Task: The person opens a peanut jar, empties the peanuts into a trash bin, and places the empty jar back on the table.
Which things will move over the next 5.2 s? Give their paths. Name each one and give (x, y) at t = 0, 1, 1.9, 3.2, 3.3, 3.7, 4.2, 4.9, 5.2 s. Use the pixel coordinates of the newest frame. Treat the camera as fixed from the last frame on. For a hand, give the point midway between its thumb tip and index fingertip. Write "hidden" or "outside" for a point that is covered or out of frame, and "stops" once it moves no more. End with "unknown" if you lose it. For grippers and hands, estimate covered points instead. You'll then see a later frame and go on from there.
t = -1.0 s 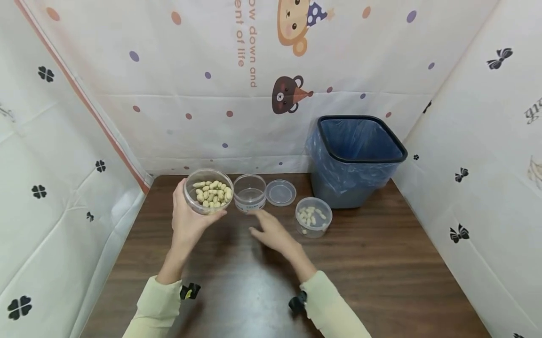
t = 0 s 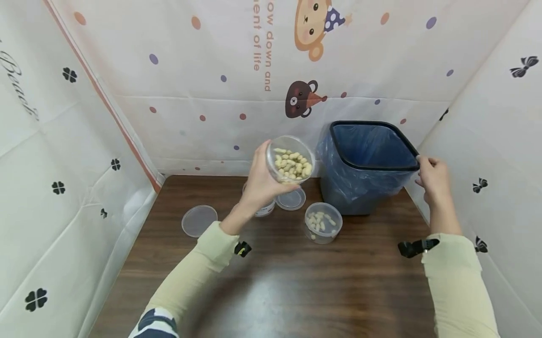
clear plastic peanut jar: (290, 161) (348, 133) (354, 130) (361, 130) (361, 130) (362, 130) (367, 133) stops
left hand: (287, 163) (349, 129) (358, 122) (364, 120) (364, 120) (362, 123) (366, 125) (369, 124) (372, 126)

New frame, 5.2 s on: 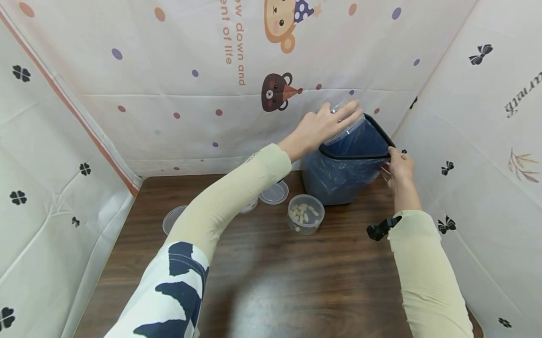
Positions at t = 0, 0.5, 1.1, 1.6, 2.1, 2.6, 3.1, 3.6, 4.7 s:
clear plastic peanut jar: (343, 124) (349, 126) (344, 122) (300, 129) (243, 187) (228, 223) (220, 219) (219, 215) (216, 215)
left hand: (345, 117) (355, 123) (345, 115) (297, 130) (241, 191) (226, 228) (216, 227) (213, 221) (244, 226)
right hand: (394, 149) (394, 149) (393, 149) (394, 149) (393, 150) (393, 150) (393, 150) (393, 151) (377, 178)

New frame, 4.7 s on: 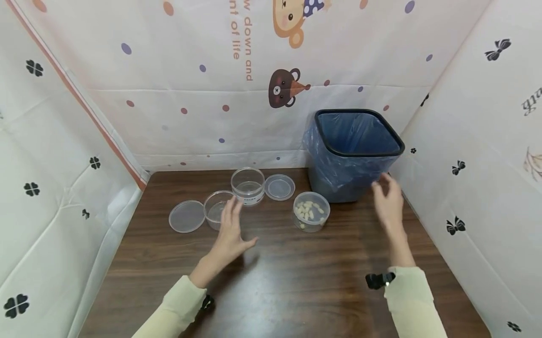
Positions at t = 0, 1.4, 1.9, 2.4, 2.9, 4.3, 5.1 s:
clear plastic peanut jar: (311, 213) (311, 213) (311, 212) (307, 210) (291, 207) (258, 197) (256, 196)
round translucent plastic lid: (312, 207) (312, 207) (312, 206) (308, 205) (293, 202) (259, 192) (258, 193)
left hand: (250, 222) (300, 215) (306, 213) (304, 210) (289, 207) (256, 200) (255, 198)
right hand: (385, 177) (330, 215) (333, 214) (332, 215) (323, 212) (293, 205) (276, 193)

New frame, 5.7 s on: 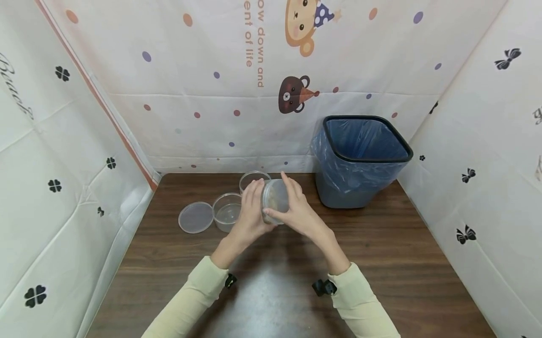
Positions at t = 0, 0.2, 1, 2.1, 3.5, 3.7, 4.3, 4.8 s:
round translucent plastic lid: (276, 200) (278, 201) (284, 205) (282, 208) (308, 214) (307, 217) stops
right hand: (275, 191) (273, 194) (274, 208) (276, 216) (307, 213) (309, 217) (315, 218) (313, 223)

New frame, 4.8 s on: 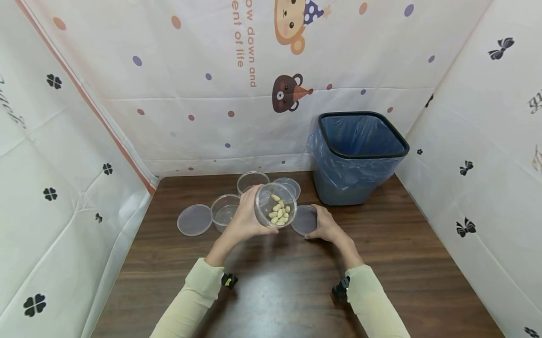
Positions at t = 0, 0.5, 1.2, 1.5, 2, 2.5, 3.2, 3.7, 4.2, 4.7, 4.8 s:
clear plastic peanut jar: (274, 206) (273, 208) (269, 206) (270, 206) (271, 207) (274, 208) (279, 200) (284, 183) (302, 167) (316, 136) (319, 131)
left hand: (271, 209) (270, 211) (266, 210) (266, 210) (268, 211) (270, 212) (276, 204) (281, 186) (300, 168) (313, 137) (316, 132)
right hand: (311, 222) (312, 222) (358, 203) (386, 186) (417, 158) (409, 147) stops

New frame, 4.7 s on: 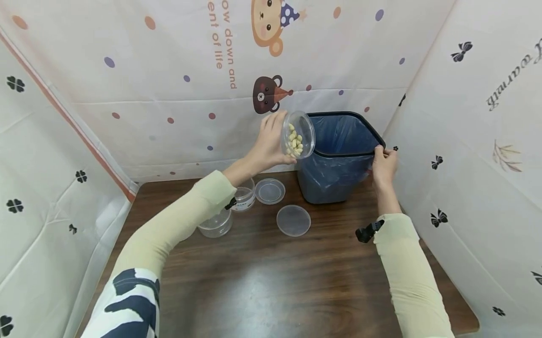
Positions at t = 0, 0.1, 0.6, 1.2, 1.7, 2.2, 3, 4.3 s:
clear plastic peanut jar: (296, 136) (299, 131) (309, 119) (324, 117) (329, 118) (334, 125) (336, 126) hidden
left hand: (294, 137) (296, 132) (308, 118) (331, 108) (332, 112) (339, 117) (345, 123) unknown

